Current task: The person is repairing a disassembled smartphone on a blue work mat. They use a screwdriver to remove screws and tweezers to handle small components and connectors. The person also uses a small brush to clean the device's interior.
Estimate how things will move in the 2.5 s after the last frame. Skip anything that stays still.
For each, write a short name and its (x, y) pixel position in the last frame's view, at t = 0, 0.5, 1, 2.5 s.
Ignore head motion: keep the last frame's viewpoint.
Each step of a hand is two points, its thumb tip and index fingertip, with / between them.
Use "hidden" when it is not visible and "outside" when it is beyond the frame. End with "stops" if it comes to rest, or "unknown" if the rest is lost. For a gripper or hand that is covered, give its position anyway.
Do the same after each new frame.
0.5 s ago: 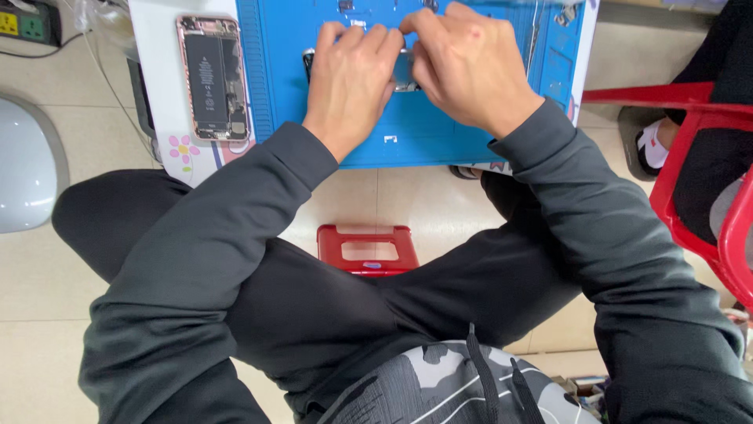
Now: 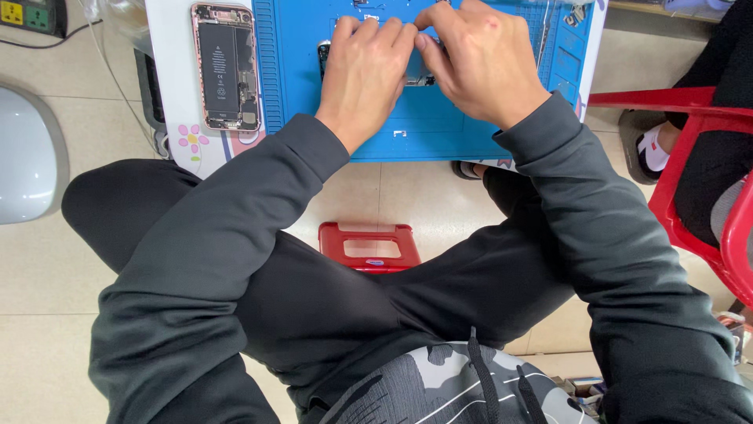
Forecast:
left hand: (399, 63)/(404, 42) (398, 66)/(400, 44) (388, 56)/(402, 41) (372, 61)/(403, 48)
right hand: (427, 34)/(426, 27) (430, 29)/(424, 22) (433, 29)/(429, 23) outside

